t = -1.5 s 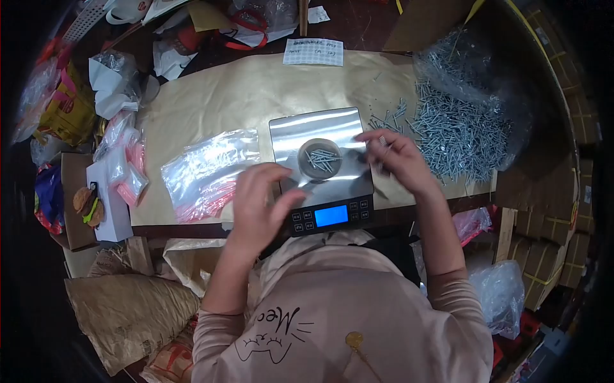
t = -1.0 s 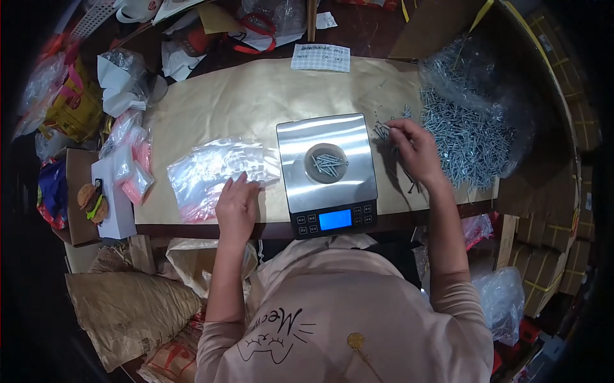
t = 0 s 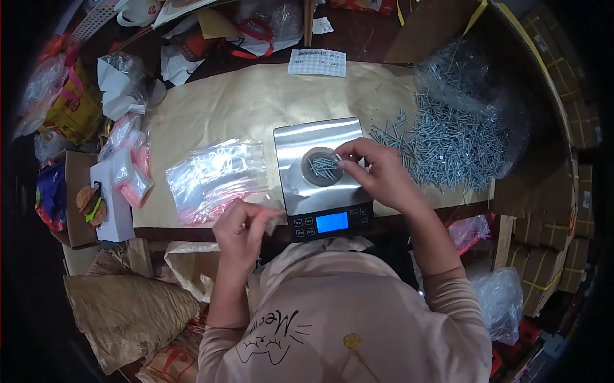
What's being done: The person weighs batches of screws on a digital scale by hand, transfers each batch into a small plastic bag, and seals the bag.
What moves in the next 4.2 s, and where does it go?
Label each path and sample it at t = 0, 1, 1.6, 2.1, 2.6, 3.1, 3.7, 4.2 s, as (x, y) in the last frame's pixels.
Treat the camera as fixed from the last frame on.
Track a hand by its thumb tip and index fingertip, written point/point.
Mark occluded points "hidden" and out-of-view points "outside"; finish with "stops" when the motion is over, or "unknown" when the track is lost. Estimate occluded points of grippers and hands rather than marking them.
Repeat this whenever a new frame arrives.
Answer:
small translucent plastic cup: (321, 167) (321, 167) (339, 172) (338, 176) (329, 165) stops
small clear zip bag: (269, 211) (260, 201) (303, 202) (312, 204) (321, 219) (318, 224) (230, 264) hidden
batch of silver screws: (323, 168) (323, 168) (340, 168) (319, 200) (324, 221) (272, 247) (230, 267) hidden
batch of silver screws: hidden hidden hidden hidden hidden hidden (411, 143) (399, 140)
left hand: (266, 210)/(264, 212) (261, 216)/(246, 222) (306, 223)/(304, 218) (308, 214)/(312, 208) (304, 230)/(305, 220) (317, 233)/(314, 226) (221, 265)/(219, 259) (237, 242)/(234, 230)
right hand: (343, 164)/(343, 155) (379, 148)/(382, 132) (342, 194)/(332, 156) (347, 197)/(337, 157) (338, 215)/(338, 208) (325, 234)/(338, 224) (403, 146)/(411, 129) (401, 145)/(398, 135)

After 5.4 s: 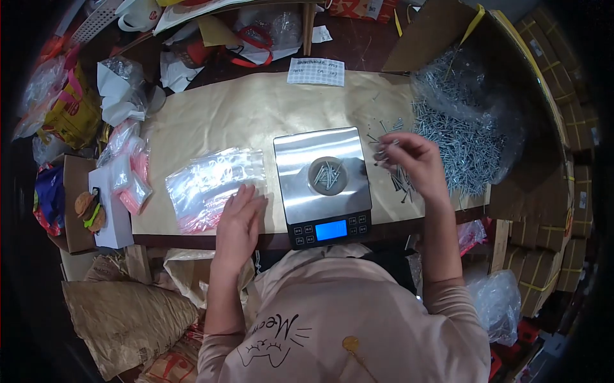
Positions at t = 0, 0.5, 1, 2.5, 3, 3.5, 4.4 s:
small clear zip bag: hidden (257, 179) (246, 186) (334, 251) (282, 216) (274, 229) (271, 220)
left hand: (255, 211)/(259, 200) (254, 197)/(251, 192) (226, 198)/(233, 183) (328, 251)/(317, 245) (285, 245)/(274, 243) (267, 238)/(262, 236) (269, 235)/(264, 233)
right hand: (388, 147)/(381, 138) (400, 182)/(408, 179) (398, 166)/(402, 165) (328, 226)/(332, 224) (382, 167)/(378, 162) (412, 166)/(413, 153) (404, 154)/(408, 152)

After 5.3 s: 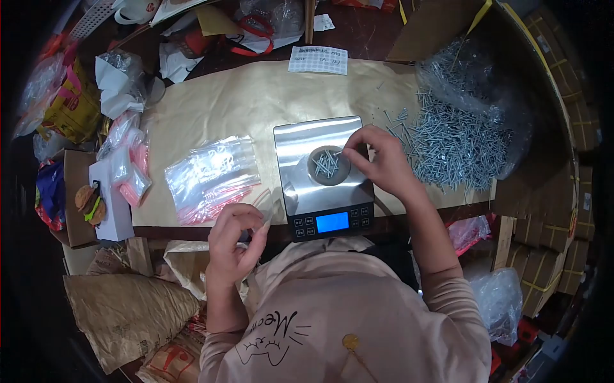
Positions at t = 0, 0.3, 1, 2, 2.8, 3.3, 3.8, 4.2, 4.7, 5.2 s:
small translucent plastic cup: (328, 165) (328, 165) (328, 165) (324, 198) (333, 161) stops
small clear zip bag: (270, 209) (300, 205) (299, 237) (296, 209) (299, 231) (309, 212) (309, 231) (311, 251) (229, 261) hidden
batch of silver screws: (327, 164) (327, 164) (327, 164) (325, 194) (297, 234) (302, 241) (307, 247) (311, 252) (229, 263) hidden
left hand: (263, 226)/(258, 225) (292, 230)/(288, 225) (314, 249)/(317, 212) (316, 211)/(302, 189) (329, 245)/(312, 200) (294, 216)/(296, 208) (307, 234)/(309, 229) (288, 262)/(289, 261) (224, 264)/(217, 250) (239, 238)/(233, 227)
right hand: (349, 152)/(351, 147) (334, 193)/(331, 177) (322, 234)/(312, 228) (327, 219)/(305, 184) (321, 235)/(309, 220) (336, 207)/(337, 202) (325, 233)/(319, 229) (340, 260)/(339, 253) (383, 164)/(380, 125) (409, 136)/(403, 128)

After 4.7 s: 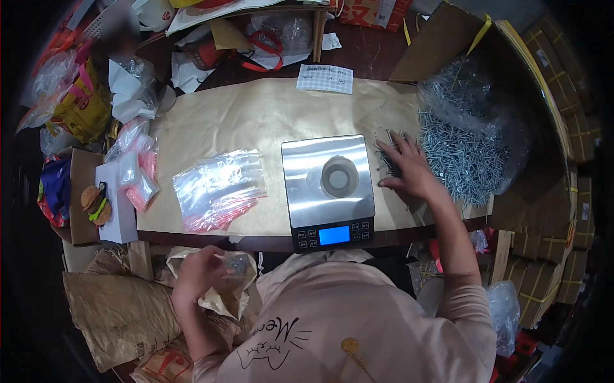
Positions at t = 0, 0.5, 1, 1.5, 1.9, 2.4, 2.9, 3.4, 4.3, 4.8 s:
small clear zip bag: hidden hidden hidden hidden (262, 181) (259, 187) (263, 196) (291, 221) (291, 205) (277, 215)
batch of silver screws: hidden (404, 156) (336, 176) (335, 182) stops
left hand: (228, 272)/(221, 258) (245, 247)/(239, 236) (254, 246)/(249, 236) (252, 211)/(255, 200) (257, 205)/(258, 196) (240, 206)/(249, 186) (246, 206)/(249, 195) (288, 217)/(287, 209) (292, 224)/(280, 227) (276, 220)/(270, 222)
right hand: (384, 181)/(382, 143) (409, 154)/(403, 146) (344, 171)/(334, 165) (382, 157)/(378, 149) (346, 180)/(348, 173) (345, 172)/(351, 167) (332, 176)/(339, 165) (362, 149)/(350, 160) (343, 183)/(342, 174) (347, 183)/(349, 173)

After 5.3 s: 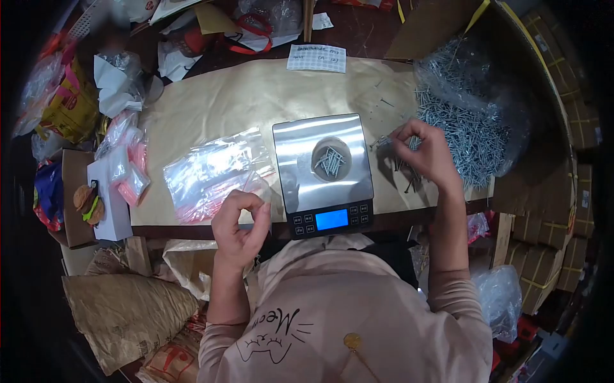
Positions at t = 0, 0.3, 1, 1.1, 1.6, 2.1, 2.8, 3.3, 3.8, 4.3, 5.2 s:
small translucent plastic cup: (332, 159) (332, 159) (332, 159) (332, 159) (332, 159) (332, 159) (340, 181) (327, 167) stops
small clear zip bag: (259, 191) (268, 190) (272, 185) (272, 185) (277, 185) (288, 185) (307, 193) (316, 202) (313, 213) (299, 216) hidden
batch of silver screws: (330, 161) (330, 161) (330, 161) (330, 161) (330, 161) (330, 161) (309, 190) hidden hidden hidden hidden
left hand: (264, 205)/(259, 206) (270, 203)/(265, 200) (276, 202)/(272, 199) unknown
right hand: (394, 147)/(397, 137) (364, 162)/(370, 126) (339, 186)/(340, 132) (337, 181)/(342, 136) (342, 163)/(346, 156) (337, 178)/(344, 132) (343, 199)/(328, 161) (330, 202)/(330, 192) (321, 221)/(328, 211) (332, 218)/(330, 205) (425, 154)/(413, 140)

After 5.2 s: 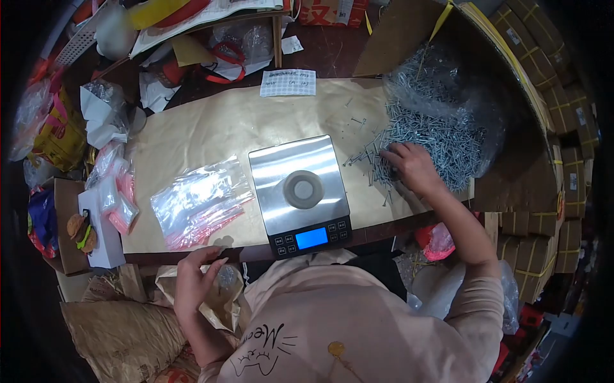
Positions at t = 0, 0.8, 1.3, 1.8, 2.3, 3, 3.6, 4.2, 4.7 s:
small clear zip bag: hidden hidden hidden hidden (241, 193) (232, 207) (237, 234) (304, 247) (270, 221)
batch of silver screws: (390, 158) (374, 130) (298, 189) (295, 191) (295, 191) (295, 191) (295, 191) (295, 191) (300, 188)
left hand: (223, 263)/(216, 249) (237, 251)/(234, 238) (248, 246)/(247, 233) (241, 211)/(242, 200) (244, 211)/(244, 207) (214, 209)/(216, 199) (228, 222)/(223, 220) (301, 248)/(285, 258) (274, 239)/(263, 243)
right hand: (398, 166)/(385, 154) (367, 137)/(364, 127) (297, 188)/(288, 181) (376, 153)/(373, 132) (292, 198)/(294, 184) (383, 134)/(378, 132) (389, 143)/(387, 133) (303, 227)/(305, 223) (307, 209)/(304, 167)

